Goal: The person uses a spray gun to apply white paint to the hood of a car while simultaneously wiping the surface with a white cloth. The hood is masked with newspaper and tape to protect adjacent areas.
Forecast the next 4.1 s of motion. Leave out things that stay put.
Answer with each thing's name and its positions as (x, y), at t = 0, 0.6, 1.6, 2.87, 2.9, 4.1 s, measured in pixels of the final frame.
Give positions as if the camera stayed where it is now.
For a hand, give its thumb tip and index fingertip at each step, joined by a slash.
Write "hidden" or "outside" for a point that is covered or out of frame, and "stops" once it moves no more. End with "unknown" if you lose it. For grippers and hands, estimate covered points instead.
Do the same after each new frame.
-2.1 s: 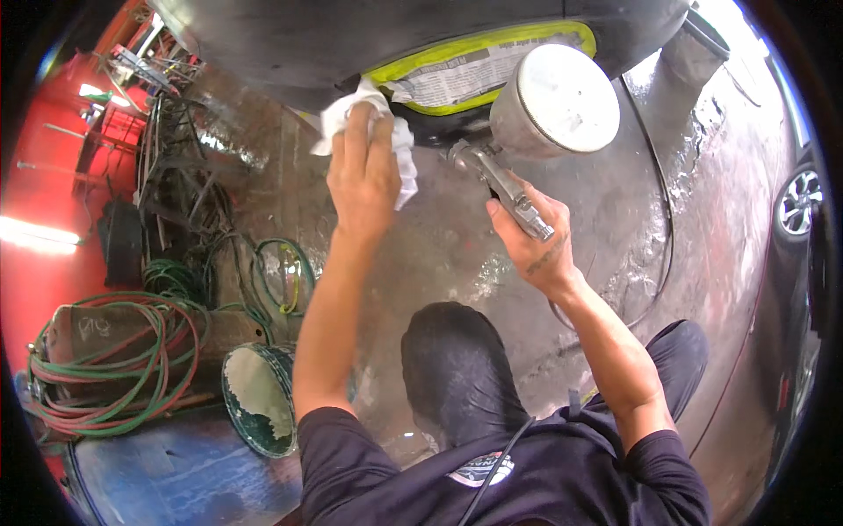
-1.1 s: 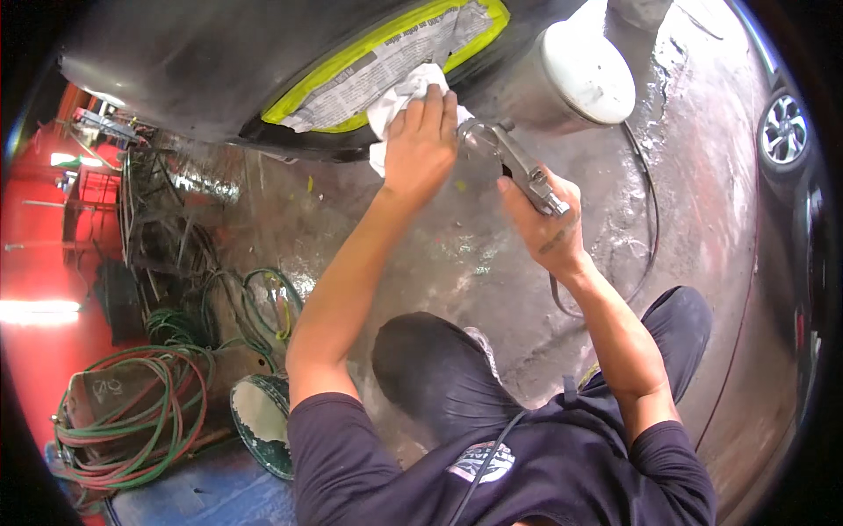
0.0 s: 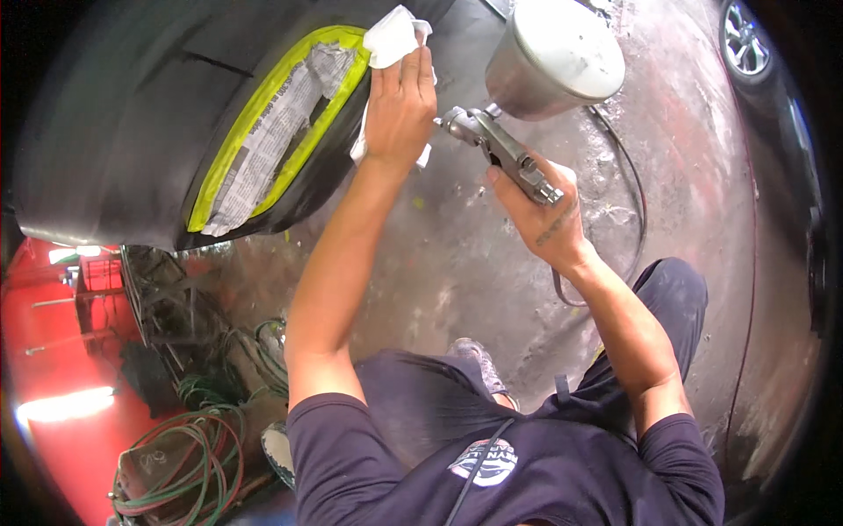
white cloth: (394, 59) (400, 117) (403, 255) (55, 212) (50, 212) hidden
metal spray gun with paint cup: (524, 103) (518, 126) (541, 75) hidden hidden hidden
black air hose: (641, 210) (661, 209) outside hidden hidden hidden
left hand: (412, 91)/(417, 52) (412, 76)/(413, 58) (369, 201)/(368, 176) (48, 195)/(57, 196) (45, 189)/(53, 190) unknown
right hand: (493, 179)/(495, 147) (504, 180)/(506, 151) (492, 240)/(484, 186) unknown

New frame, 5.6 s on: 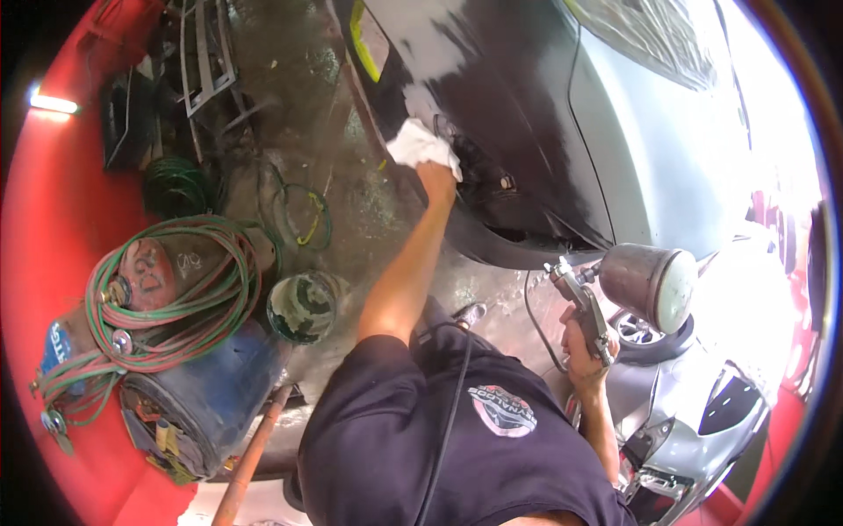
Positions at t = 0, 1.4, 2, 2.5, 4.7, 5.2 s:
white cloth: (421, 146) (458, 254) (429, 216) (545, 302) (747, 237) (771, 205)
metal spray gun with paint cup: (616, 295) (546, 336) (541, 320) (601, 323) hidden (792, 256)
black air hose: (532, 316) (487, 284) (521, 267) (605, 292) (751, 252) (772, 215)
left hand: (418, 137)/(410, 130) (470, 245)/(471, 246) (427, 210)/(430, 216) (545, 301)/(551, 293) (750, 229)/(751, 224) (771, 202)/(773, 201)
right hand: (567, 325)/(569, 311) (514, 361)/(513, 334) (518, 342)/(521, 321) (579, 340)/(594, 327) unknown

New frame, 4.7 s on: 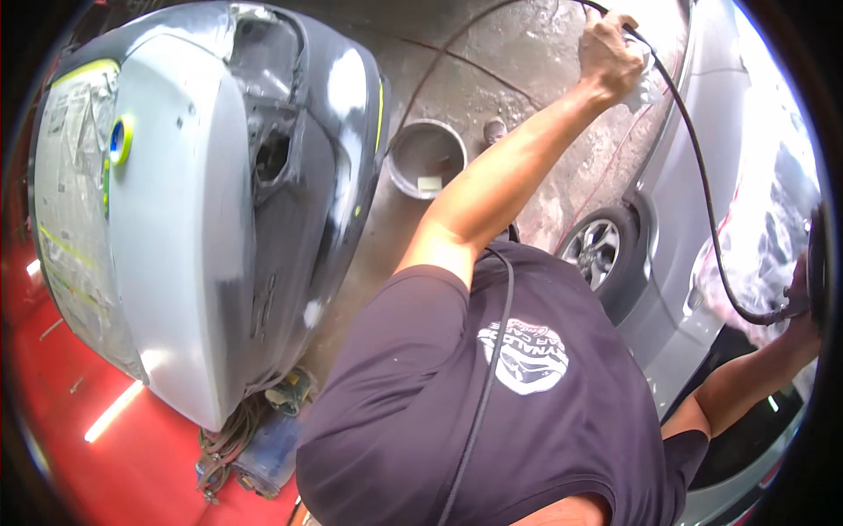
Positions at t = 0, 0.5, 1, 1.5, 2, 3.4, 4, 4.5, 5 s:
white cloth: (637, 76) hidden outside outside (154, 53) (102, 76) hidden hidden (39, 188)

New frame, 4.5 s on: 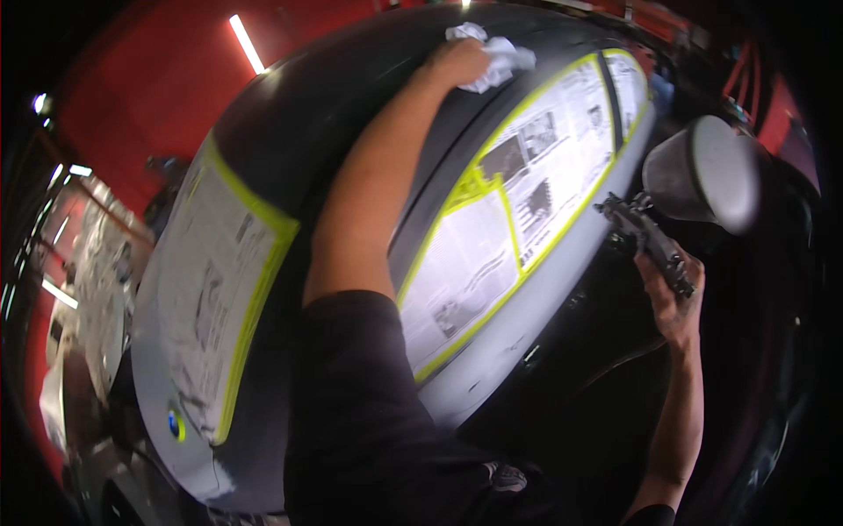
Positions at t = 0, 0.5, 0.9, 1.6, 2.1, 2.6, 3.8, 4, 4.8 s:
white cloth: (490, 59) (262, 136) (243, 145) (222, 219) (256, 211) (252, 211) (230, 159) (227, 150) (274, 230)
metal spray gun with paint cup: (674, 208) (643, 190) (636, 200) (606, 246) (574, 258) (543, 258) (572, 283) (589, 276) (599, 315)
black air hose: (630, 359) (617, 367) (607, 366) (596, 427) (529, 462) (493, 445) (486, 401) (495, 398) (516, 438)
left hand: (483, 61)/(476, 59) (276, 139)/(277, 137) (244, 162)/(242, 160) (190, 209)/(198, 187) (257, 186)/(264, 171) (260, 185)/(269, 173) (226, 141)/(230, 137) (221, 136)/(225, 130) (281, 186)/(284, 178)
right hand: (643, 261)/(644, 242) (622, 257)/(620, 237) (610, 272)/(614, 240) (579, 340)/(580, 300) (525, 366)/(539, 320) (495, 355)/(518, 310) (531, 348)/(561, 316) (543, 346)/(566, 318) (553, 376)/(565, 358)

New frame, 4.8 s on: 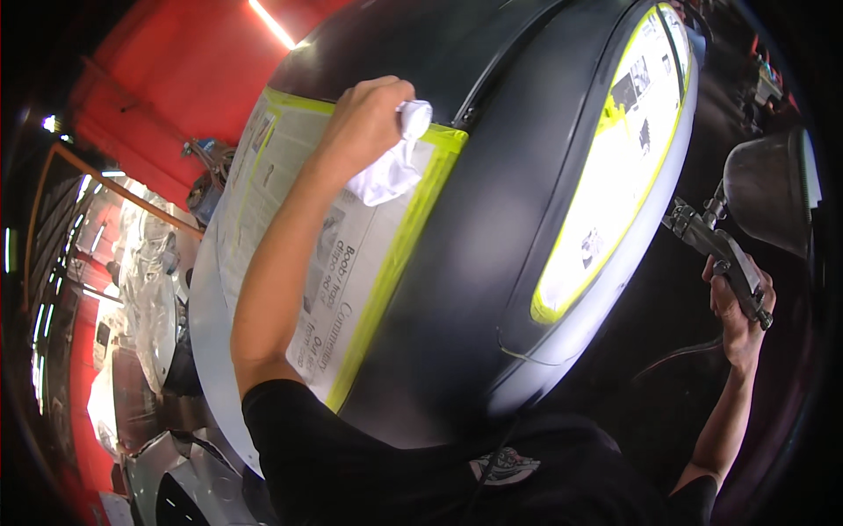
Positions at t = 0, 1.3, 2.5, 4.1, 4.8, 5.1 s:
white cloth: (394, 160) (525, 27) (420, 175) (414, 314) (351, 420) (330, 433)
metal spray gun with paint cup: (740, 224) (765, 272) (729, 280) (671, 329) (479, 396) (464, 404)
black air hose: (685, 351) (709, 389) (698, 421) (643, 467) (505, 503) (493, 511)
left hand: (401, 111)/(405, 102) (552, 16)/(540, 11) (437, 130)/(430, 126) (403, 278)/(403, 258) (356, 409)/(353, 398) (329, 423)/(328, 408)
right hand: (716, 281)/(714, 269) (731, 326)/(727, 310) (699, 360)/(696, 326) (637, 394)/(636, 376) (482, 455)/(490, 435) (467, 462)/(469, 440)

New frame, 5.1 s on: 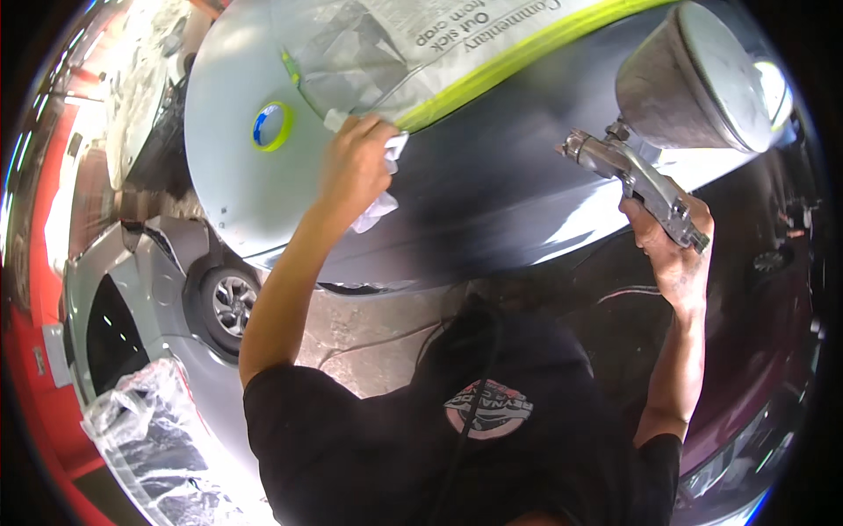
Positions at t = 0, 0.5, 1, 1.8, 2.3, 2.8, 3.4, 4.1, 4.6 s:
white cloth: (375, 174) (505, 138) (598, 148) (622, 188) (699, 141) (637, 180) (622, 195) (623, 188) (641, 177)
metal spray gun with paint cup: (665, 129) (691, 208) (668, 214) (682, 243) (717, 226) (682, 255) (660, 269) stops
black air hose: (630, 291) (660, 319) (673, 333) (664, 347) (689, 331) (660, 358) (634, 365) (618, 364) (622, 364)
left hand: (377, 160)/(393, 135) (512, 188)/(538, 166) (581, 195)/(599, 180) (619, 185)/(640, 175) (686, 160)/(697, 156) (618, 201)/(624, 197) (613, 212)/(617, 212) (615, 203)/(619, 200) (638, 187)/(641, 187)
right hand: (630, 207)/(630, 186) (663, 252)/(658, 243) (651, 251)/(645, 245) (662, 259)/(658, 256) (699, 240)/(695, 236) (667, 275)/(661, 271) (644, 287)/(640, 282) stops

